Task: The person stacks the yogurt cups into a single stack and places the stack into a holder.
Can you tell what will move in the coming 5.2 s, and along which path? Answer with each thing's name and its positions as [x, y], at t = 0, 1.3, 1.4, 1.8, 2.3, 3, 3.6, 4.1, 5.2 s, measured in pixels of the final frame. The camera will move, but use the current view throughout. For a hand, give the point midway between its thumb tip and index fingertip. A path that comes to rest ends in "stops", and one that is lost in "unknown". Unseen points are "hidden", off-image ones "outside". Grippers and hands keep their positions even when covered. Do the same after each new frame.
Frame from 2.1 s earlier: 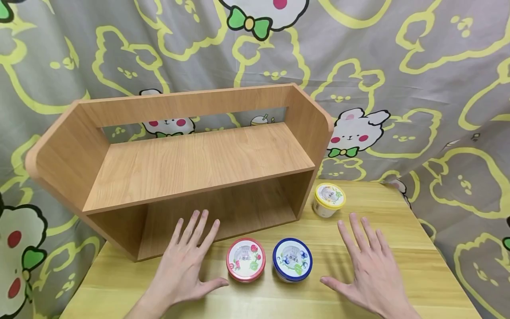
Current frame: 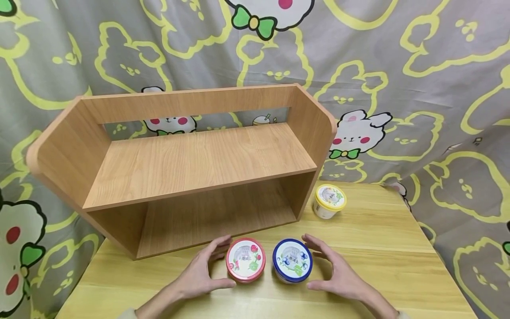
yogurt cup with blue lid: [292, 261] [292, 261] [292, 261] [292, 261] [293, 262] [294, 252] [288, 237] [277, 229] [259, 241]
right hand: [307, 262] [300, 263] [299, 263] [299, 264] [300, 265] [303, 253] [297, 237] [286, 229] [267, 239]

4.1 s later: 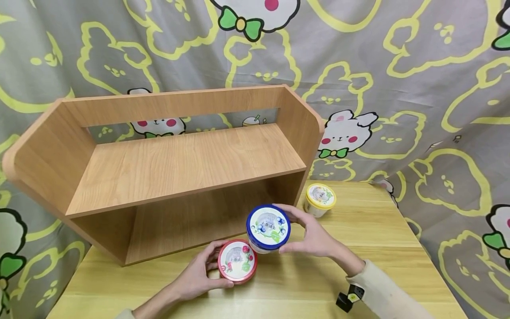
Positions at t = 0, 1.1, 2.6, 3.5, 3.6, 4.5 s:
yogurt cup with blue lid: [268, 229] [250, 242] [241, 248] stops
right hand: [276, 229] [258, 240] [248, 245] [247, 246] [248, 246] [279, 240]

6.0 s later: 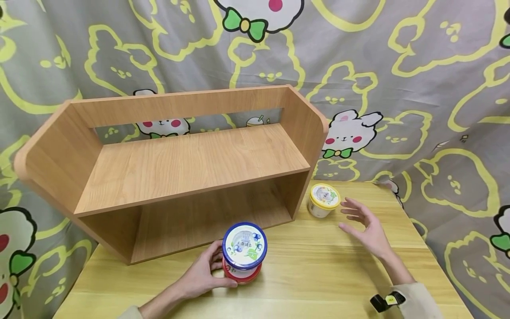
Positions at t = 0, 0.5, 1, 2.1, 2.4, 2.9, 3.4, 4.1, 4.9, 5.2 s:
yogurt cup with yellow lid: [324, 200] [324, 200] [324, 200] [323, 200] [324, 200] [328, 204] [335, 205] [336, 207] [325, 208] [320, 208]
right hand: [346, 213] [347, 206] [340, 202] [333, 199] [332, 200] [336, 203] [344, 205] [346, 208] [337, 209] [332, 208]

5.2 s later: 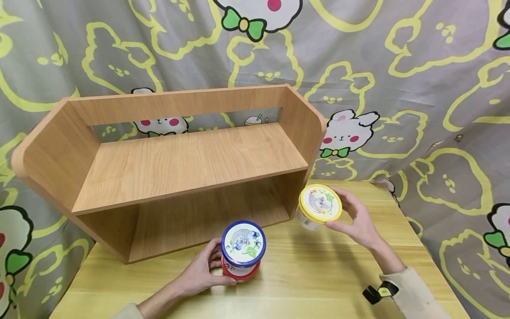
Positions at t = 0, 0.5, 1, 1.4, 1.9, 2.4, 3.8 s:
yogurt cup with yellow lid: [319, 206] [306, 206] [293, 206] [283, 208] [271, 211] [261, 216] [247, 225]
right hand: [330, 206] [316, 207] [303, 206] [292, 207] [279, 208] [269, 211] [256, 219]

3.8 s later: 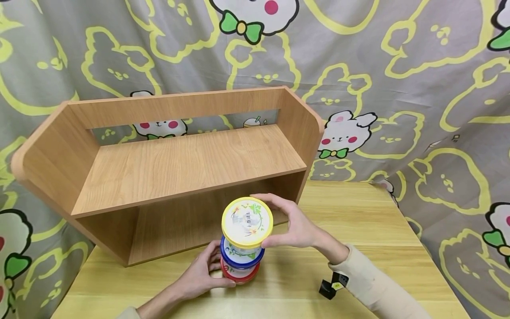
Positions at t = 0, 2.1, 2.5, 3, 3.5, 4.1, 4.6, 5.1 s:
right hand: [255, 220] [256, 221] [261, 221] [272, 222] [285, 224] [292, 225] [276, 242] [265, 256]

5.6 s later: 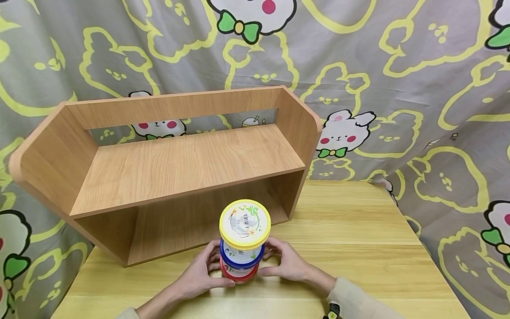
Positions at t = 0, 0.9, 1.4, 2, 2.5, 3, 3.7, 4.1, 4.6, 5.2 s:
left hand: [232, 264] [232, 263] [232, 264] [211, 256] [177, 247] [130, 242] [73, 242] [69, 238] [77, 230] [79, 230]
right hand: [256, 261] [248, 264] stops

